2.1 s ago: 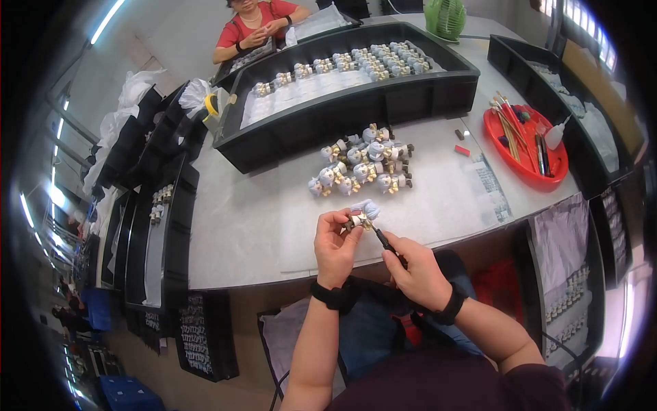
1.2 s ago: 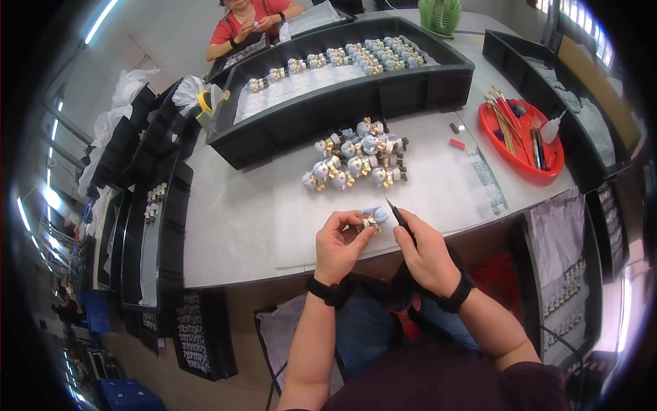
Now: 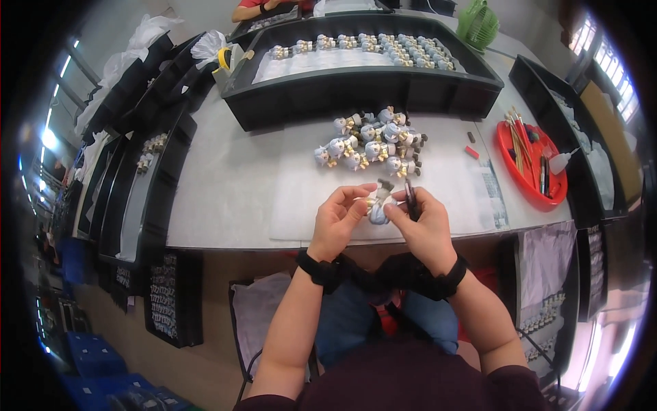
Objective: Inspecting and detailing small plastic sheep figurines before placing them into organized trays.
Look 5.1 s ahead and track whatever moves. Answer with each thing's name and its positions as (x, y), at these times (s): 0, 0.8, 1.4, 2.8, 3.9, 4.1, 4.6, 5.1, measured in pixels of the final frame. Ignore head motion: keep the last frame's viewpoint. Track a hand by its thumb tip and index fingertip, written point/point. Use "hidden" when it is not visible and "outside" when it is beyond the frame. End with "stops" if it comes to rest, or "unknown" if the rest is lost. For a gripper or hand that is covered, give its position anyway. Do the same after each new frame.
small sheep figurine: (380, 203) (374, 205) (374, 216) stops
black utility knife: (412, 201) (434, 204) (434, 222) (417, 184) (413, 178) (412, 184) stops
left hand: (369, 207)/(364, 192) (357, 193)/(369, 189) (361, 191)/(372, 197) (369, 197)/(373, 199) stops
right hand: (384, 214)/(392, 206) (417, 205)/(412, 186) (416, 216)/(417, 180) (387, 204)/(389, 204) (383, 200)/(389, 204) stops

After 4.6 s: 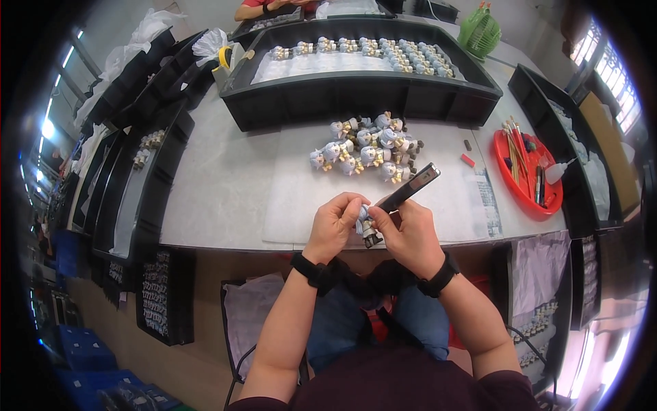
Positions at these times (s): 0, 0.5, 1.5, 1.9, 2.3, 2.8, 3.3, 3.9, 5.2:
small sheep figurine: (366, 225) (366, 225) (367, 225) (366, 225) (366, 226) (365, 225) (365, 226) (365, 226) (363, 207)
black utility knife: (408, 190) (408, 190) (407, 194) (409, 192) (408, 193) (409, 194) (408, 195) (409, 195) (485, 207)
left hand: (360, 200)/(367, 206) (359, 200)/(367, 205) (361, 201)/(369, 205) (361, 200)/(368, 205) (360, 200)/(368, 204) (359, 199)/(368, 203) (359, 200)/(367, 204) (359, 199)/(367, 204) (345, 195)/(353, 190)
right hand: (375, 212)/(379, 211) (374, 211)/(380, 211) (374, 213)/(379, 213) (373, 213)/(378, 212) (373, 212)/(378, 212) (372, 213)/(377, 212) (373, 212)/(378, 213) (372, 213)/(377, 212) (480, 186)/(475, 180)

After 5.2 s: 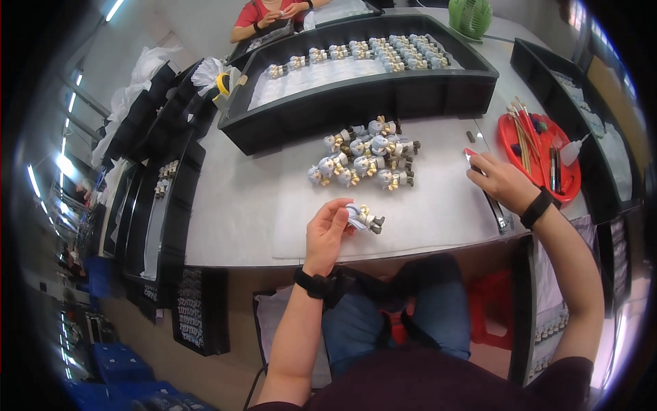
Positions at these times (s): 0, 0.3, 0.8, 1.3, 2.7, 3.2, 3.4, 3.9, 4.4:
small sheep figurine: (362, 218) (361, 215) (367, 219) (356, 223) (435, 203) (569, 316) (553, 314) (552, 313) hidden
black utility knife: (493, 203) (486, 198) (476, 191) stops
left hand: (343, 208)/(352, 201) (342, 211)/(348, 204) (354, 222)/(351, 206) (365, 228)/(360, 210) (321, 212)/(325, 195) (327, 205)/(329, 195) (330, 205)/(330, 197) (327, 204)/(329, 196) (337, 213)/(337, 203)
right hand: (486, 181)/(479, 175) (479, 175)/(470, 169) (404, 212)/(400, 190) (369, 230)/(368, 220) (437, 225)/(448, 213) (572, 317)/(575, 317) (559, 313)/(558, 314) (558, 313)/(552, 316) (550, 320)/(547, 317)

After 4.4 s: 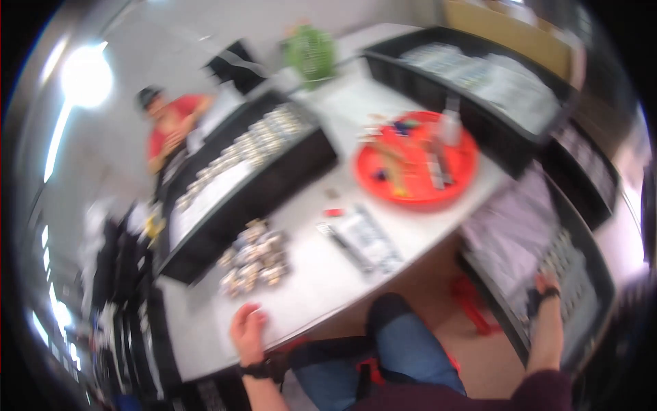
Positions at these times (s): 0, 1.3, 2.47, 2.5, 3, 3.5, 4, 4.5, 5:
small sheep figurine: (233, 285) (233, 285) (233, 285) (233, 285) (221, 287) (261, 301) stops
black utility knife: (347, 248) (348, 238) (361, 223) stops
left hand: (253, 314)/(251, 305) (268, 315)/(265, 305) (249, 310)/(248, 304) (242, 306)/(239, 297) (226, 291)/(216, 281) (250, 303)/(246, 293) (260, 303)/(258, 293) (260, 304)/(257, 294) (252, 306)/(252, 290)
right hand: (548, 270)/(544, 270) (365, 253)/(364, 238) (276, 305)/(277, 302) (276, 306)/(277, 303) (278, 309)/(278, 305) (275, 312)/(273, 296) (279, 311)/(280, 300) stops

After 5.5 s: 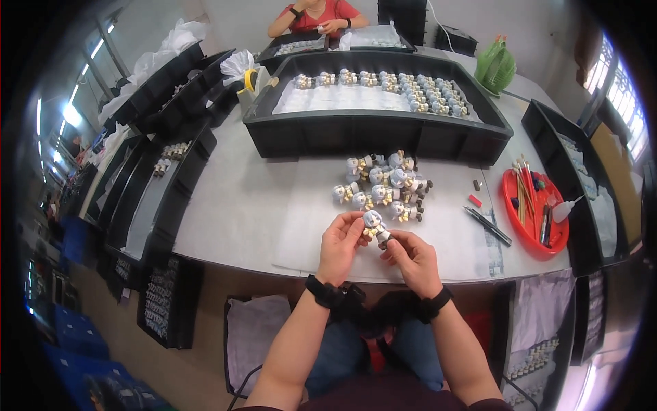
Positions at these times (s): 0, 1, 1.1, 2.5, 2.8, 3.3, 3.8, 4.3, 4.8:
small sheep figurine: (376, 228) (380, 227) (380, 227) (382, 233) (382, 232) (384, 239) (390, 242) (545, 297) (526, 360)
left hand: (359, 220)/(364, 214) (362, 223)/(369, 211) (362, 223)/(370, 211) (366, 227)/(370, 212) (370, 231)/(370, 211) (384, 256)/(378, 215) (368, 235)/(376, 228) (352, 228)/(357, 220) (355, 227)/(359, 220)
right hand: (391, 243)/(387, 236) (390, 247)/(396, 236) (390, 248)/(396, 236) (387, 255)/(401, 236) (387, 254)/(402, 230) (389, 251)/(393, 232) (388, 250)/(393, 231) (533, 304)/(542, 297) (518, 363)/(522, 362)

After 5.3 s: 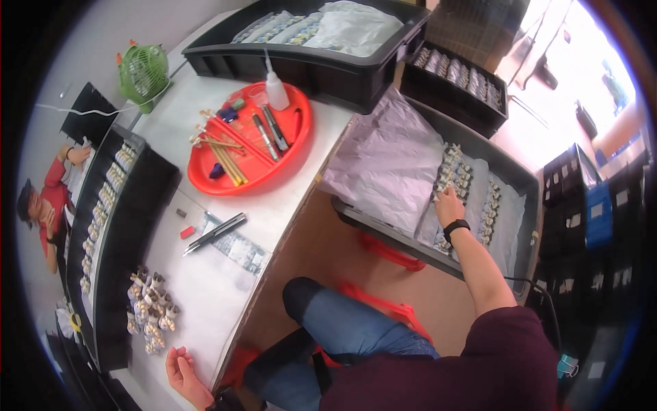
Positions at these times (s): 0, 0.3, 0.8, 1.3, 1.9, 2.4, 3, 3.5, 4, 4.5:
small sheep figurine: hidden hidden (149, 343) (172, 367) (186, 352) (188, 352) (192, 362) (190, 351) (190, 351) (192, 358)
left hand: (177, 357)/(172, 347) (191, 354)/(184, 345) (159, 347)/(148, 336) (175, 376)/(162, 361) (180, 359)/(175, 347) (184, 360)/(177, 347) (192, 365)/(174, 348) (189, 359)/(177, 344) (186, 360)/(179, 344) (201, 369)/(171, 352)
right hand: (439, 203)/(440, 200) (447, 192)/(446, 183) (310, 243)/(296, 221) (206, 356)/(187, 343) (203, 358)/(193, 342) (206, 355)/(194, 339) (209, 367)/(191, 351) (209, 360)/(193, 345) (208, 361)/(192, 345) (210, 355)/(193, 345)

